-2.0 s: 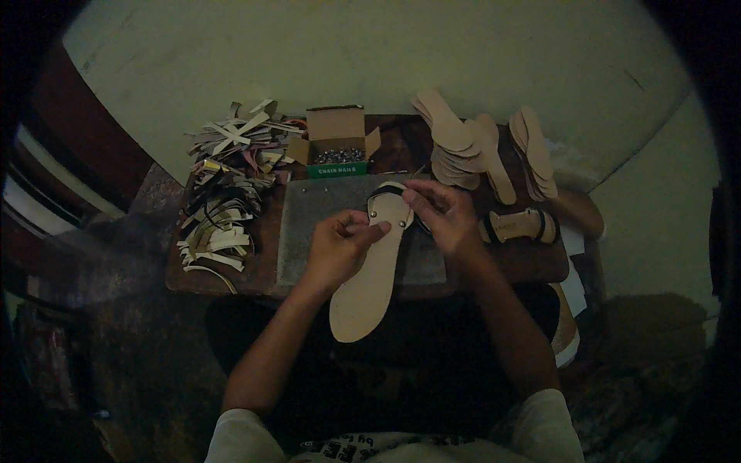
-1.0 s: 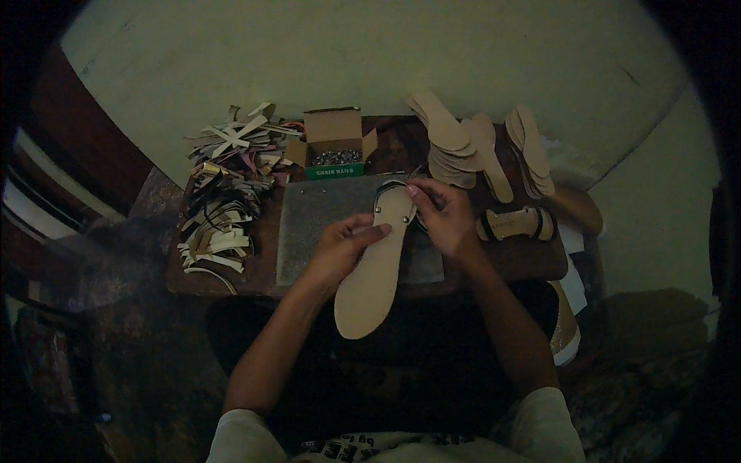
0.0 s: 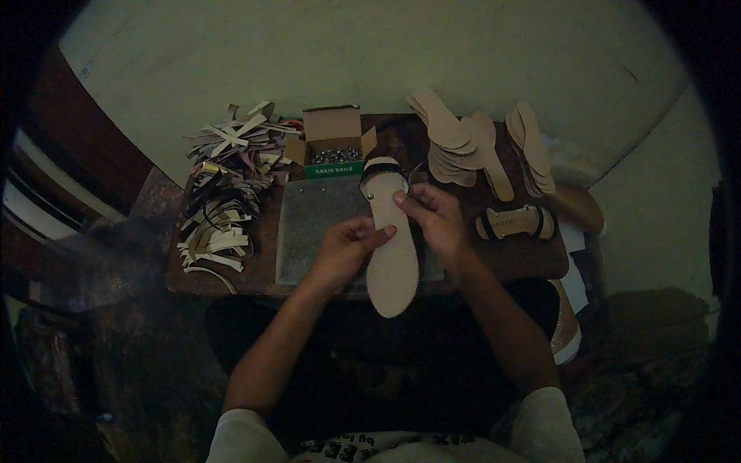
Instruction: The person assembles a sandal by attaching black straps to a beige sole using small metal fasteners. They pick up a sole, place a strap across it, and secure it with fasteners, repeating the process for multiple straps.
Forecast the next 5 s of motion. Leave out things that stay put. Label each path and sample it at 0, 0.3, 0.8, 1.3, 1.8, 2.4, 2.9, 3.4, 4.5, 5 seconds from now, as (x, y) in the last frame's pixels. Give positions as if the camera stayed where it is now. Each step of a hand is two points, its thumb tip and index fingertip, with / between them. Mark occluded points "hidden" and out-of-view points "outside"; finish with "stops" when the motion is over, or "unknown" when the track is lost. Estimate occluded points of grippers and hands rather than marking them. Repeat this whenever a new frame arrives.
beige sole with black heel strap: (391, 237) (355, 217) (362, 219) (361, 213) (385, 224) (397, 233) (384, 210) (371, 199) (368, 193) (360, 200)
black strap with beige lining: hidden (409, 198) (401, 190) (423, 192) (448, 155) (429, 166) (387, 188) (380, 193) (380, 190) (410, 186)
left hand: (388, 227)/(384, 229) (354, 207)/(354, 204) (363, 212)/(360, 202) (362, 211)/(357, 194) (381, 230)/(380, 215) (384, 239)/(384, 219) (375, 225)/(359, 197) (369, 214)/(349, 192) (360, 210)/(349, 195) (381, 222)/(376, 215)
right hand: (399, 195)/(398, 196) (420, 210)/(426, 202) (416, 218)/(421, 212) (430, 178)/(427, 178) (434, 163)/(434, 161) (433, 164)/(438, 168) (402, 193)/(403, 191) (398, 198)/(398, 195) (398, 221)/(400, 203) (396, 213)/(396, 199)

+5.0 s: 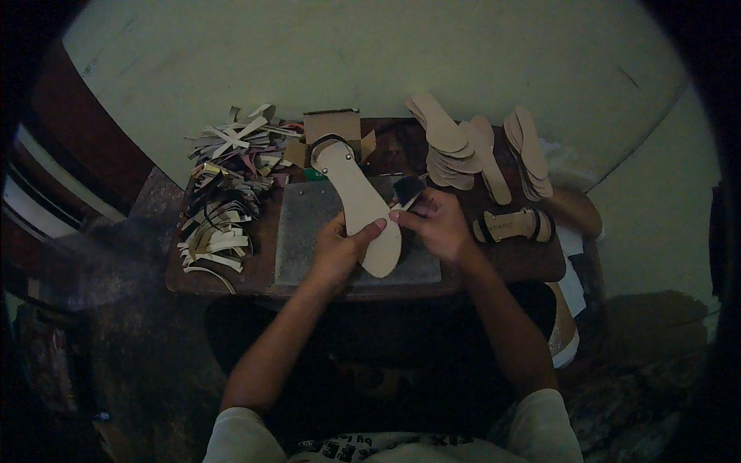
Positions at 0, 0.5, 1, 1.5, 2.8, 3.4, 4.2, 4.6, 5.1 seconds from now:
beige sole with black heel strap: (359, 203) (352, 199) (353, 199) (356, 199) (315, 190) (330, 192) (337, 213) (339, 218) (336, 220)
black strap with beige lining: (409, 189) (435, 184) (433, 192) (436, 191) (383, 164) (410, 179) (426, 166) (411, 176) (423, 182)
left hand: (380, 224)/(375, 217) (375, 219)/(372, 212) (376, 220)/(372, 214) (377, 220)/(376, 215) (339, 202)/(336, 198) (355, 212)/(350, 207) (374, 219)/(372, 200) stops
right hand: (394, 215)/(395, 201) (402, 202)/(405, 191) (398, 206)/(399, 200) (400, 203)/(401, 198) (383, 235)/(384, 227) (385, 228)/(382, 219) (387, 222)/(388, 210) (391, 219)/(393, 201) (386, 220)/(390, 211)

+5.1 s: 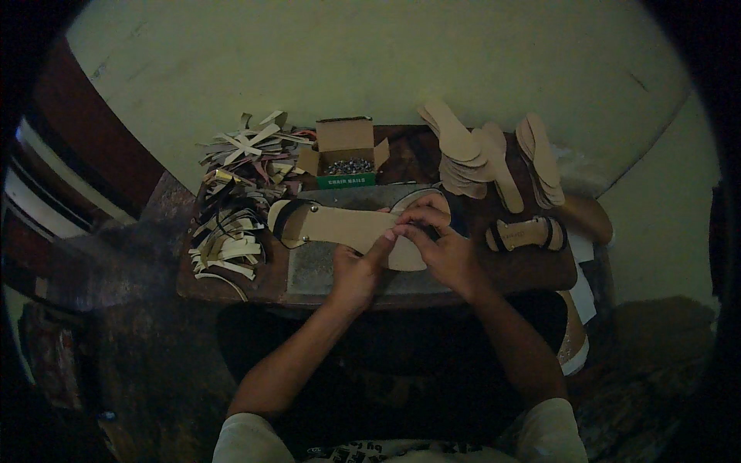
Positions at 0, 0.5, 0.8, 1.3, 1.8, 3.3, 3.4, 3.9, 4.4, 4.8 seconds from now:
black strap with beige lining: (437, 192) (444, 198) (441, 198) (442, 211) (430, 206) (419, 195) (416, 196) (419, 199) (443, 215) (443, 231)
left hand: (389, 232)/(386, 213) (392, 233)/(388, 214) (394, 234)/(387, 215) (392, 234)/(386, 219) (397, 233)/(389, 222) (392, 230)/(390, 222) (391, 232)/(389, 221) (390, 232)/(388, 223) (394, 235)/(389, 231) (395, 235)/(389, 230)
right hand: (400, 230)/(404, 222) (400, 230)/(404, 223) (400, 231)/(404, 222) (400, 225)/(410, 208) (402, 230)/(405, 212) (412, 215)/(408, 207) (412, 215)/(406, 206) (409, 219)/(407, 209) (399, 231)/(406, 219) (400, 232)/(400, 215)

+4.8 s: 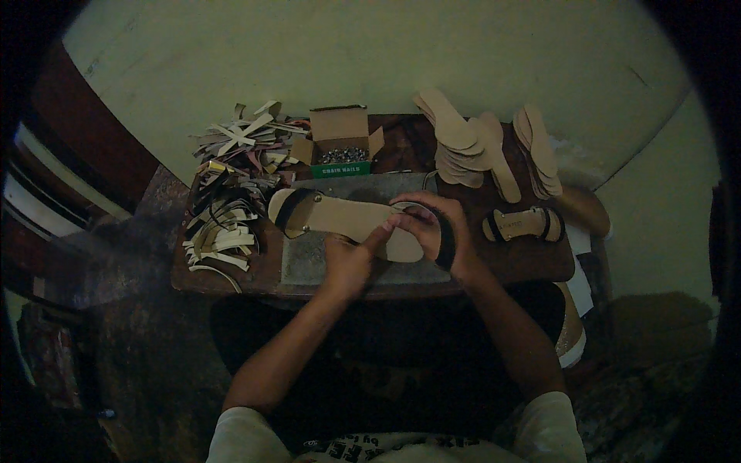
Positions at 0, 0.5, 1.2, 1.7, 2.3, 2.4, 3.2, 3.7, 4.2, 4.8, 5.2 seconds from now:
beige sole with black heel strap: (348, 219) (348, 225) (351, 209) (295, 192) (322, 194) (329, 197) (359, 200) (359, 196) (372, 178) (390, 174) (389, 190)
black strap with beige lining: (440, 220) (438, 231) (404, 172) (338, 140) (361, 139) (370, 141) (393, 206) (389, 199) (385, 201) (393, 192) (379, 201)
small metal fastener: hidden hidden (384, 200) (323, 178) (348, 176) (356, 180) hidden hidden (398, 187) hidden hidden
small metal fastener: hidden hidden hidden (384, 227) (402, 206) (409, 197) hidden hidden hidden hidden hidden
left hand: (390, 224)/(385, 219) (390, 228)/(384, 222) (377, 214)/(378, 212) (316, 190)/(315, 185) (341, 194)/(341, 190) (347, 198)/(349, 193) (389, 222)/(385, 219) (384, 219)/(379, 207) (361, 202)/(356, 192) (370, 205)/(368, 192) (361, 206)/(356, 192)
right hand: (396, 221)/(396, 204) (395, 218)/(396, 205) (406, 204)/(404, 194) (393, 226)/(390, 214) (402, 212)/(403, 205) (411, 201)/(412, 192) (405, 215)/(389, 195) (408, 202)/(407, 179) (402, 210)/(403, 187) (402, 209)/(409, 192) (390, 226)/(394, 214)

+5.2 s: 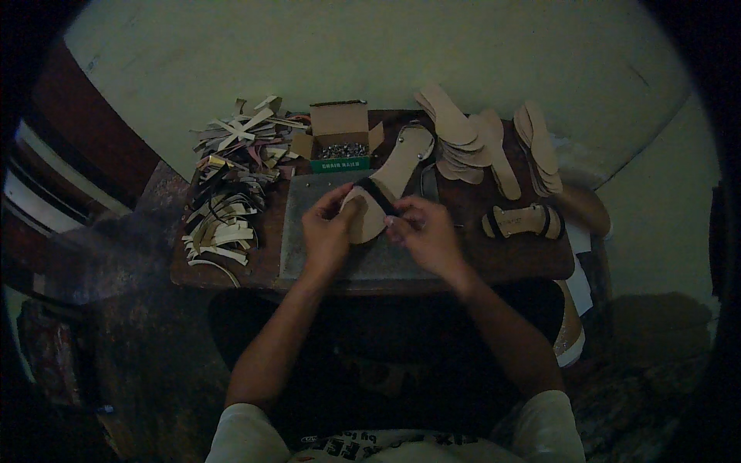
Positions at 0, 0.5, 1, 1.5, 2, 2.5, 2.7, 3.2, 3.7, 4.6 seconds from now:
beige sole with black heel strap: (388, 185) (404, 211) (402, 208) (402, 208) (403, 214) (405, 216) (406, 215) (404, 216) (406, 215) (409, 220)
black strap with beige lining: (377, 196) (383, 219) (373, 220) (383, 218) (396, 220) (395, 224) stops
left hand: (359, 201)/(355, 187) (367, 206)/(364, 195) (362, 205)/(368, 204) (369, 207)/(370, 202) (384, 221)/(377, 204) (384, 222)/(378, 205) (384, 222)/(379, 207) (383, 222)/(374, 206) (384, 223)/(377, 209) (381, 228)/(382, 211)
right hand: (389, 221)/(392, 209) (397, 220)/(393, 198) (402, 205)/(398, 193) (401, 215)/(395, 205) (403, 213)/(395, 199) (400, 213)/(392, 201) (400, 213)/(392, 202) (398, 216)/(389, 202) (400, 215)/(389, 202) (400, 211)/(393, 200)

